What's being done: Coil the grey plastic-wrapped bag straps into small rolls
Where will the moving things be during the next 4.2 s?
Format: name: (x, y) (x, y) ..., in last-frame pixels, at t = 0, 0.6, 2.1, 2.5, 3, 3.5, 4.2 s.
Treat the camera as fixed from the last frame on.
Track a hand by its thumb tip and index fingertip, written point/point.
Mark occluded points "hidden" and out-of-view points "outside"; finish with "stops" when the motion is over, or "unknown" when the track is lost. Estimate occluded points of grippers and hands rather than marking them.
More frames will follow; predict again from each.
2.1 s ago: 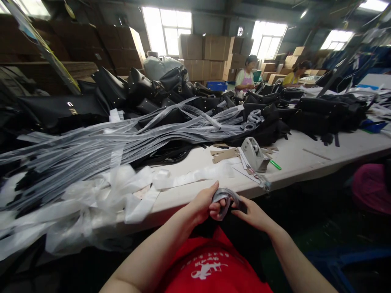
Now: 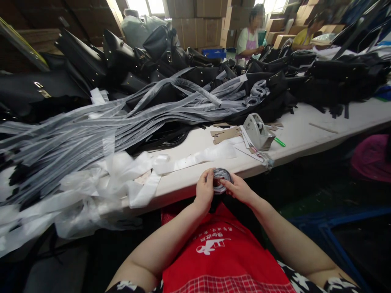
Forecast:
grey plastic-wrapped strap: (221, 180) (223, 220) (223, 218) (223, 217) (223, 204) (220, 207) (217, 216)
brown and white paper strip: hidden hidden (219, 163) (220, 159) hidden hidden (219, 194)
left hand: (211, 169)/(216, 169) (224, 199)/(221, 209) (225, 199)/(227, 205) (226, 198)/(227, 206) (220, 193)/(222, 200) (219, 193)/(220, 200) (217, 198)/(221, 203)
right hand: (221, 180)/(220, 178) (243, 159)/(240, 161) (228, 163)/(229, 166) (229, 162)/(228, 162) (231, 136)/(227, 136) (230, 135)/(229, 136) (235, 196)/(225, 195)

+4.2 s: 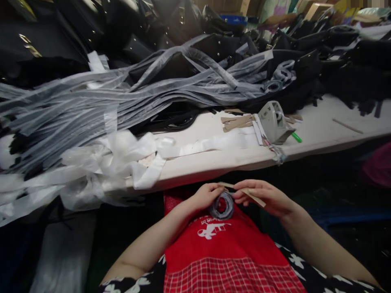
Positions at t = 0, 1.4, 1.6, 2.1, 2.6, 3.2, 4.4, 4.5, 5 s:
brown and white paper strip: (227, 186) (231, 169) (231, 169) (229, 167) (224, 176) (227, 174) (227, 174) (230, 177) (233, 199)
brown and white paper strip: (254, 198) hidden hidden hidden hidden hidden (239, 140) stops
left hand: (225, 189)/(227, 194) (231, 193)/(232, 195) (231, 193)/(232, 195) (232, 194)/(233, 198) (232, 193)/(233, 200) (228, 195)/(232, 198) (223, 193)/(228, 195) (225, 193)/(230, 195) (223, 186)/(228, 191)
right hand: (248, 191)/(235, 188) (245, 184)/(231, 168) (242, 182)/(231, 167) (242, 179)/(229, 169) (232, 189)/(222, 180) (227, 190)/(223, 178) (236, 177)/(225, 168) (232, 182)/(223, 177) (246, 209)/(240, 206)

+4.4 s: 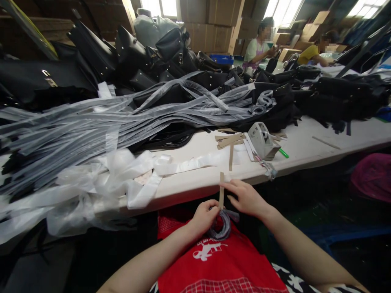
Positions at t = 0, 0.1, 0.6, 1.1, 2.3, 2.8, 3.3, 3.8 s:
brown and white paper strip: (222, 190) (224, 193) (228, 216) (221, 227) (223, 218) (225, 210) (219, 210) (222, 208)
left hand: (218, 210)/(223, 212) (220, 210)/(225, 213) (218, 203)/(224, 208) (212, 207)/(214, 208) (220, 212)/(223, 216) (224, 218)/(220, 219) (219, 213)/(217, 218) (223, 212)/(217, 217)
right hand: (230, 193)/(220, 184) (227, 198)/(218, 194) (240, 225)/(234, 222) (228, 236)/(223, 229) (223, 209)/(225, 212) (220, 203)/(220, 208) (220, 204)/(219, 211) (221, 212)/(220, 212)

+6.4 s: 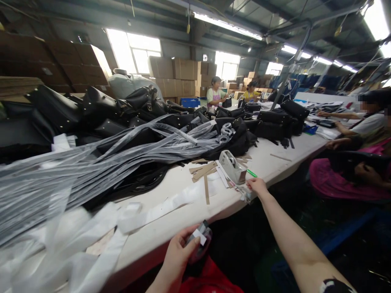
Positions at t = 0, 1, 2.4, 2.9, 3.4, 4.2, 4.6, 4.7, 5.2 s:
grey plastic-wrapped strap: (200, 240) (192, 231) (222, 140) stops
grey plastic-wrapped strap: hidden hidden hidden hidden hidden (211, 234) (208, 230) (213, 229) (184, 249)
brown and white paper strip: (200, 236) (185, 232) hidden hidden hidden hidden hidden hidden hidden
brown and white paper strip: (206, 190) (206, 190) (206, 190) (213, 187) (219, 184) stops
left hand: (200, 238)/(200, 229) (192, 233)/(188, 227) (177, 234)/(179, 225) (151, 210)/(152, 205) (119, 163)/(121, 158) (208, 263)/(198, 254) (173, 234)/(170, 233) (164, 233)/(161, 234) (236, 284)/(228, 284)
right hand: (245, 179)/(247, 183) (193, 242)/(193, 245) (206, 196)/(208, 191) unknown

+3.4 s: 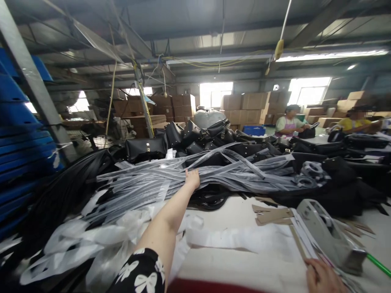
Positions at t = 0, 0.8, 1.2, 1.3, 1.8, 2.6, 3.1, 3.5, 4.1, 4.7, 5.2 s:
left hand: (199, 176)/(200, 172) outside (235, 275)/(231, 271) (226, 266)/(222, 265) outside outside (280, 253)/(283, 266) outside outside outside (274, 262)/(280, 271)
right hand: (310, 268)/(308, 261) (306, 239)/(296, 235) unknown

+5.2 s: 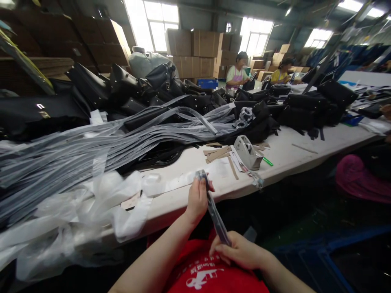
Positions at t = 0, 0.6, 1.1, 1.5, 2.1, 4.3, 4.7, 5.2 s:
grey plastic-wrapped strap: (212, 208) (217, 200) (203, 183) (218, 198) (214, 197) (211, 236) (210, 241) (207, 245)
brown and white paper strip: (233, 168) (233, 168) (233, 168) (233, 168) (233, 168) hidden hidden (220, 233)
left hand: (209, 182)/(214, 185) (205, 181)/(215, 202) (189, 164)/(203, 168) (216, 192)/(212, 211) (208, 185)/(208, 183) (212, 229)/(213, 234) (213, 222)/(218, 233) (209, 220)/(216, 229)
right hand: (219, 242)/(215, 253) (241, 202)/(237, 198) (216, 228)/(214, 236) (227, 195)/(228, 199) (214, 200)/(215, 204) unknown

